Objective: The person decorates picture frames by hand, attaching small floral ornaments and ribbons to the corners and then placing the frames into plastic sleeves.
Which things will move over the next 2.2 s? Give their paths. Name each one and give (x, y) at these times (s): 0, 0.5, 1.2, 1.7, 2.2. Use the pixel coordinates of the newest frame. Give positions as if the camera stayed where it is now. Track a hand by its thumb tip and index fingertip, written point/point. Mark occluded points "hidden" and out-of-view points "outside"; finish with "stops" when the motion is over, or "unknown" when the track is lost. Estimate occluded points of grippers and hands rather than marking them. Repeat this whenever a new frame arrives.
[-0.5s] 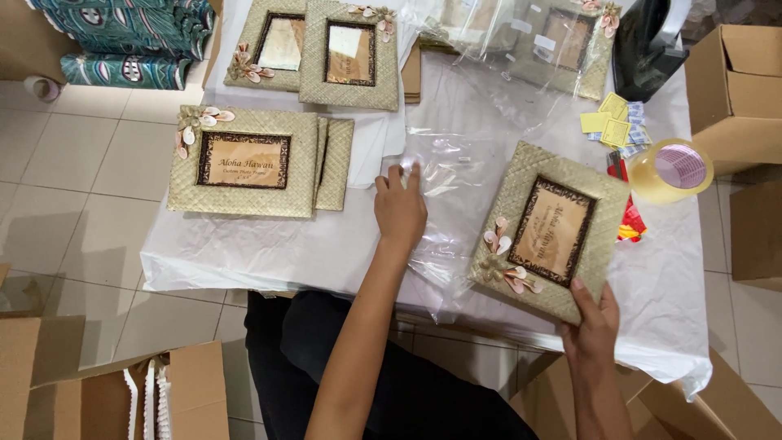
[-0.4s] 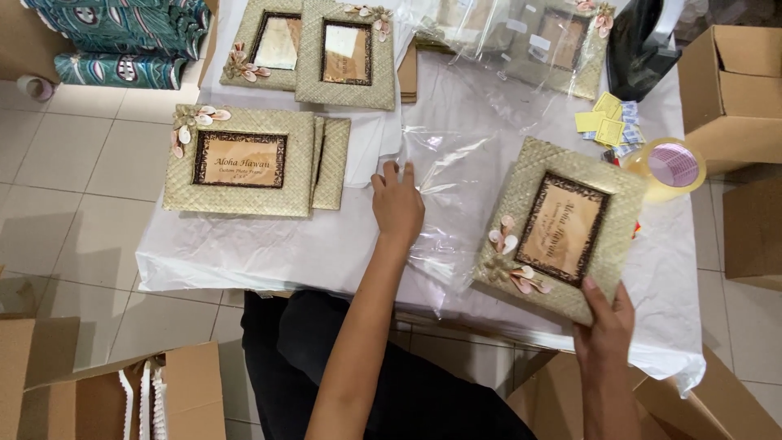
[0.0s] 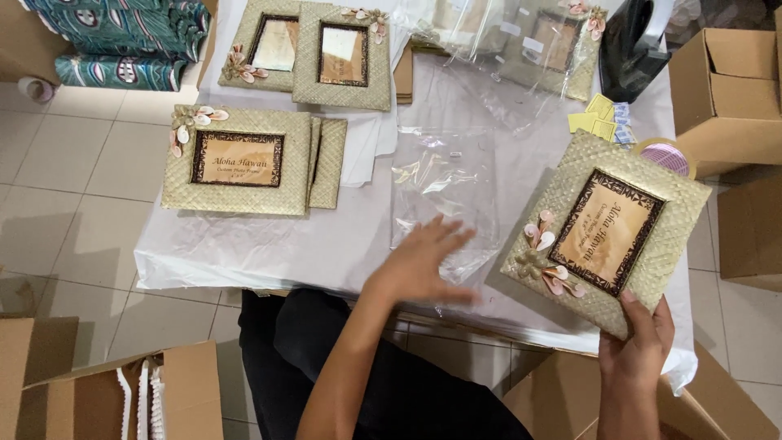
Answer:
woven picture frame with shell flowers: (606, 233) (623, 232) (529, 238) (527, 250) (494, 241)
clear plastic sleeve: (444, 205) (457, 173) (444, 161) (442, 169) (439, 175)
left hand: (477, 287)/(474, 223) (425, 214)/(426, 198) (422, 252)/(418, 211) (393, 234)/(397, 212) (398, 235)/(407, 227)
right hand: (626, 295)/(638, 269) (633, 300)/(644, 268) (557, 289)/(558, 269) (563, 298)/(559, 274) (526, 292)/(501, 277)

